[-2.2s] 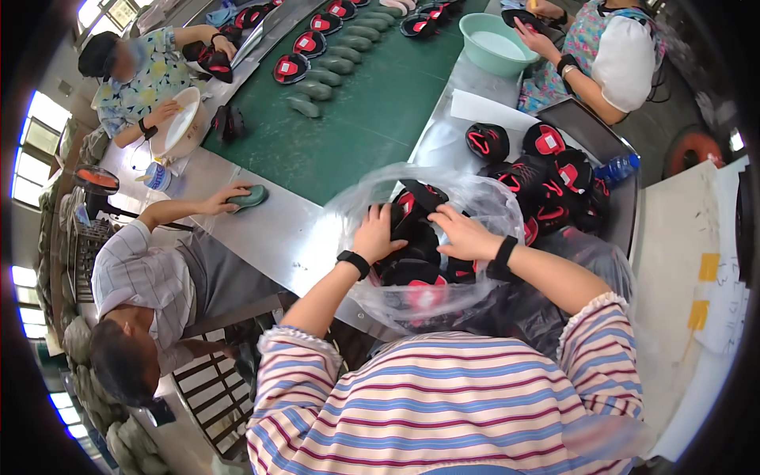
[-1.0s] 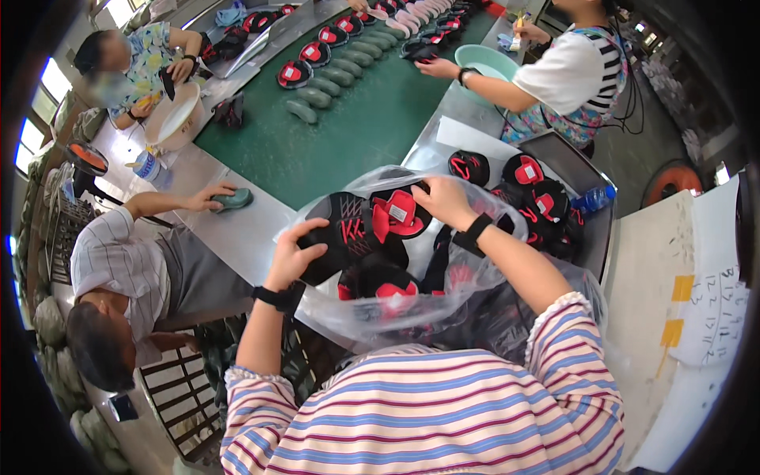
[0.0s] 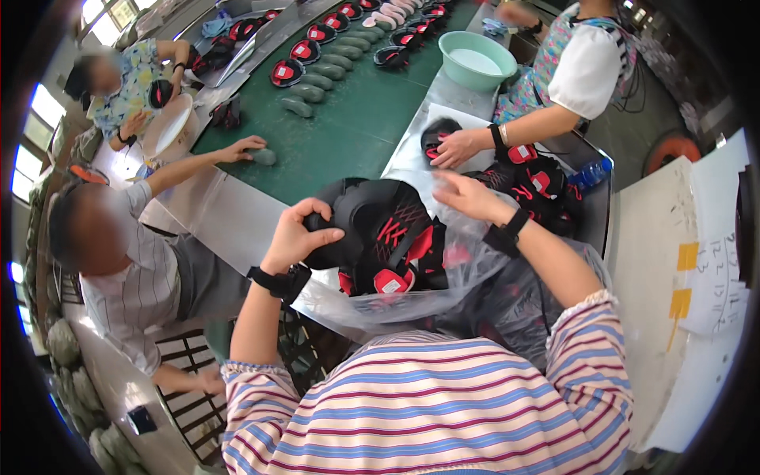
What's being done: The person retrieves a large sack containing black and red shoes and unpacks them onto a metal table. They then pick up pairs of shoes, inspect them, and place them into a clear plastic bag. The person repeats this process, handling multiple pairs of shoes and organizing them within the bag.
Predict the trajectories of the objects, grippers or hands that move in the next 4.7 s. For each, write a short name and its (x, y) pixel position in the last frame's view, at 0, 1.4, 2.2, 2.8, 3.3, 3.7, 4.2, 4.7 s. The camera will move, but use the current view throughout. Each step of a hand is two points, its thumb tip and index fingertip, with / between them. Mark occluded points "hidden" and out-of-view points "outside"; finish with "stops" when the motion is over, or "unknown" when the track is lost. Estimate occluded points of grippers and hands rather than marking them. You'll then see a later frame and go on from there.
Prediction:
black and red shoe upper: (368, 222) (342, 206) (223, 131) (223, 138) stops
black and red shoe upper: hidden (414, 180) (403, 118) stops
black and red shoe upper: hidden hidden (377, 245) (377, 245) (395, 254) (365, 267) (337, 217) (332, 212)
black and red shoe upper: (386, 280) (386, 280) (386, 280) (386, 280) (386, 280) (376, 303) (383, 227) (448, 203)
left hand: (341, 234)/(328, 220) (306, 185)/(344, 156) (235, 133)/(229, 138) (319, 152)/(321, 133) (380, 280)/(375, 227) (351, 293)/(352, 274) (343, 242)/(342, 220) (319, 244)/(318, 218)
right hand: (435, 200)/(436, 172) (427, 177)/(408, 181) (443, 277)/(430, 258) (458, 290)/(448, 271) (465, 306)/(451, 290) (443, 297)/(425, 264) (400, 215)/(393, 209) (428, 216)/(395, 238)

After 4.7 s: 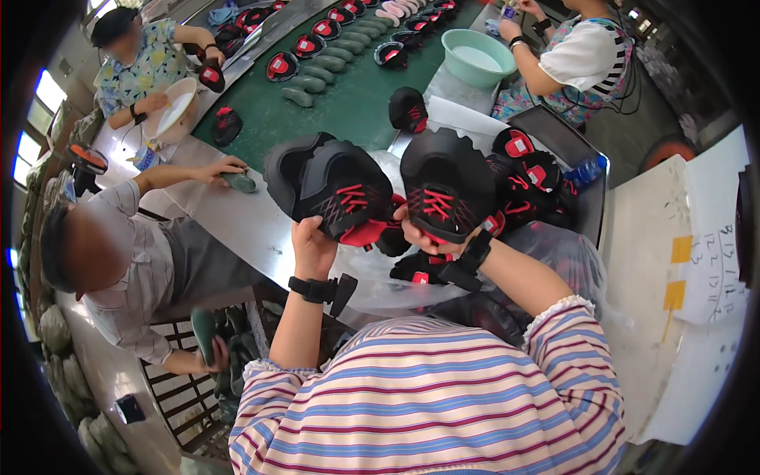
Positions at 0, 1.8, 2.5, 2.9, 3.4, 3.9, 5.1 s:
clear plastic bag: (392, 261) (392, 261) (352, 215) (382, 219) (402, 248) stops
black and red shoe upper: (332, 188) (372, 133) (296, 142) (223, 81) hidden hidden hidden
black and red shoe upper: (446, 184) (485, 156) (411, 167) stops
black and red shoe upper: hidden (388, 234) (388, 234) (388, 234) (388, 234) (374, 238) (260, 135)
black and red shoe upper: hidden hidden hidden hidden (435, 240) (441, 257) (447, 237)
left hand: (318, 219)/(318, 194) (369, 146)/(363, 147) (286, 138)/(284, 137) (367, 195)/(374, 199) (371, 276)/(377, 253) (375, 219)/(366, 210) (249, 130)/(246, 130)
right hand: (427, 194)/(394, 215) (467, 149)/(462, 135) (414, 247)/(404, 243) (416, 265)/(404, 257) (453, 246)/(440, 214) (470, 257)/(462, 238) (443, 264)/(433, 250)

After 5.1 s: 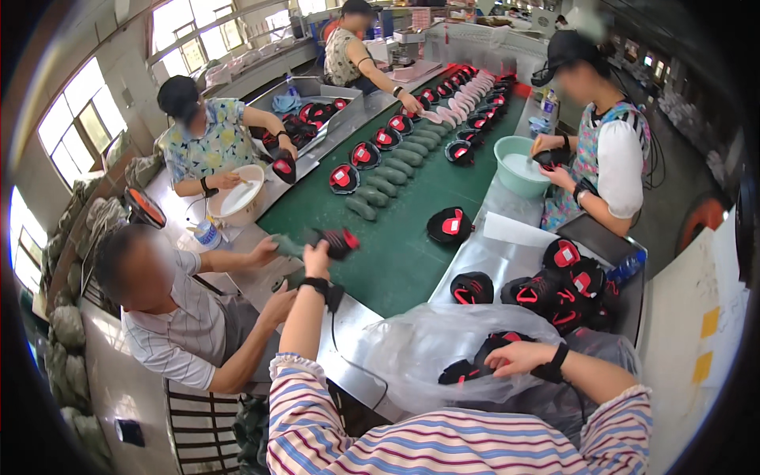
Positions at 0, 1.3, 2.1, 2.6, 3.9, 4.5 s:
black and red shoe upper: (334, 243) (320, 206) stops
black and red shoe upper: (501, 353) (466, 350) (476, 342) (469, 344) (453, 373) (429, 357)
black and red shoe upper: hidden hidden (422, 339) (411, 340) (430, 326) (411, 308)
left hand: (324, 237)/(320, 236) (432, 408)/(426, 380) (462, 395)/(467, 374) (398, 339)/(381, 329) (417, 333)/(430, 343) (402, 324)/(424, 319)
right hand: (496, 377)/(488, 364) (493, 357)/(489, 316) (549, 317)/(548, 317) (479, 340)/(483, 325) (463, 374)/(447, 338) (464, 352)/(477, 315)

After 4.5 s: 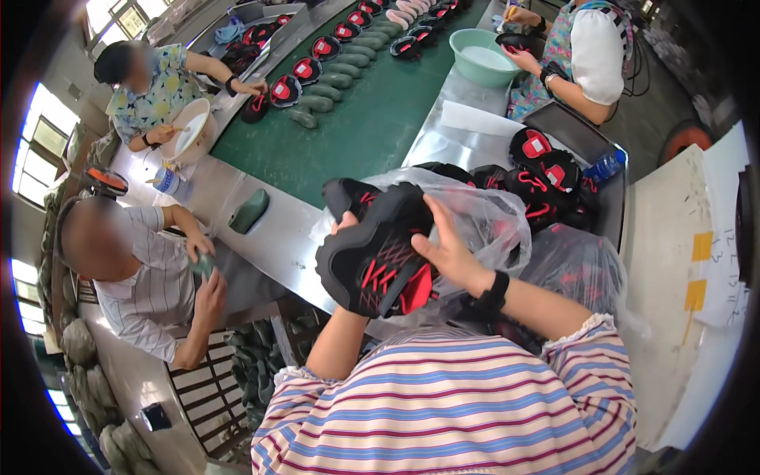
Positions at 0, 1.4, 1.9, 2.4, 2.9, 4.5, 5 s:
black and red shoe upper: (378, 252) (469, 147) (469, 147) (469, 147) hidden hidden hidden
black and red shoe upper: (350, 198) (345, 170) (245, 113) (245, 113) (245, 113) (245, 113) hidden
black and red shoe upper: hidden (411, 267) (411, 267) (417, 269) (347, 242) (407, 287) (361, 236)
black and red shoe upper: hidden (446, 254) (445, 253) (450, 259) (437, 256) (442, 137) (442, 137)
black and red shoe upper: hidden hidden hidden hidden hidden (449, 277) (448, 249)
left hand: (340, 217)/(367, 209) (318, 169)/(321, 157) (293, 136)/(298, 126) (426, 256)/(402, 244) (338, 270)/(321, 268) (425, 323)/(427, 315) (343, 251)/(350, 243)
right hand: (414, 241)/(426, 199) (471, 159)/(469, 153) (456, 262)/(450, 246) (462, 263)/(464, 246) (462, 249)/(447, 222) (465, 275)/(467, 263) (478, 218)/(494, 234)

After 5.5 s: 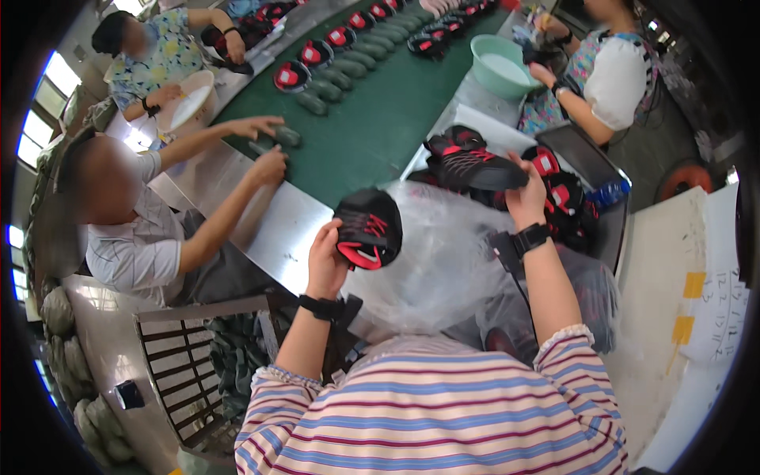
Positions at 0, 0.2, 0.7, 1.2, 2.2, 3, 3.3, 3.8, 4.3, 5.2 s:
clear plastic bag: (427, 261) (427, 261) (427, 261) (423, 249) (519, 346) outside outside (548, 464) (562, 467) outside
black and red shoe upper: (367, 228) (352, 219) (241, 84) (241, 84) hidden hidden hidden hidden hidden hidden
black and red shoe upper: (481, 170) (496, 188) (496, 188) hidden hidden hidden hidden hidden hidden hidden
left hand: (331, 232)/(338, 223) (323, 218)/(329, 211) (251, 109)/(245, 103) (349, 222)/(362, 211) (500, 387)/(539, 350) outside outside outside outside (593, 248)/(592, 242)
right hand: (511, 173)/(511, 165) (488, 218)/(488, 206) (473, 243)/(475, 216) (487, 225)/(506, 188) (524, 379)/(542, 369) outside outside outside outside unknown

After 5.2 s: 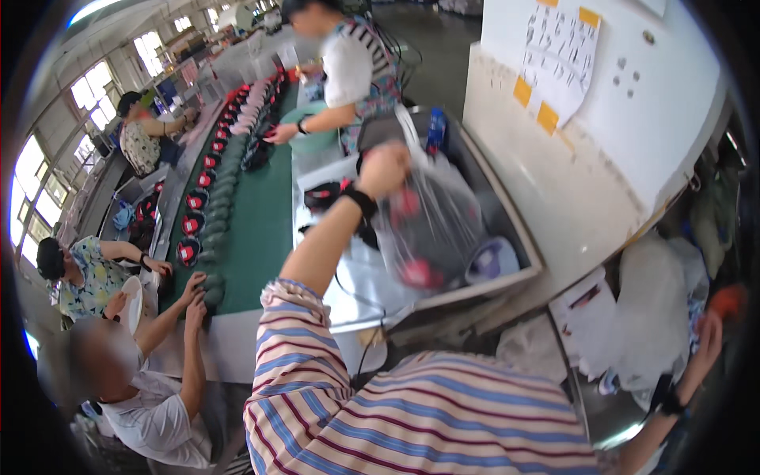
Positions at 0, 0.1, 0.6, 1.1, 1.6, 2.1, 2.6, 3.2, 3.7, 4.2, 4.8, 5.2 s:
plastic bag full of shoe uppers, with handles: (427, 223) (404, 215) (309, 308) (315, 317) (317, 311) (303, 289) (288, 276) (292, 277) (295, 276) (278, 284) (303, 291) (300, 280)
black and red shoe upper: (309, 245) (309, 245) (309, 245) (308, 247) (305, 208) (305, 206) (305, 206) (305, 206) hidden hidden hidden hidden
left hand: (405, 166)/(403, 165) (387, 145)/(385, 145) (304, 307)/(306, 304) (319, 359)/(311, 354) (341, 346)/(311, 333) (289, 303)/(286, 295) (298, 264)/(290, 261) (294, 277)/(282, 274) (222, 294)/(226, 302) (244, 302)/(237, 281) (219, 379)/(208, 372) (272, 313)/(262, 306)
right hand: (708, 322)/(707, 313) (693, 286)/(690, 276) (412, 249)/(402, 240) (332, 265)/(313, 275) (313, 223)/(305, 222) (367, 241)/(353, 230) (307, 251)/(305, 244) (316, 182)/(319, 184) (310, 168)/(321, 174) (275, 239)/(257, 229) (295, 205)/(289, 205) (297, 177)/(298, 171)

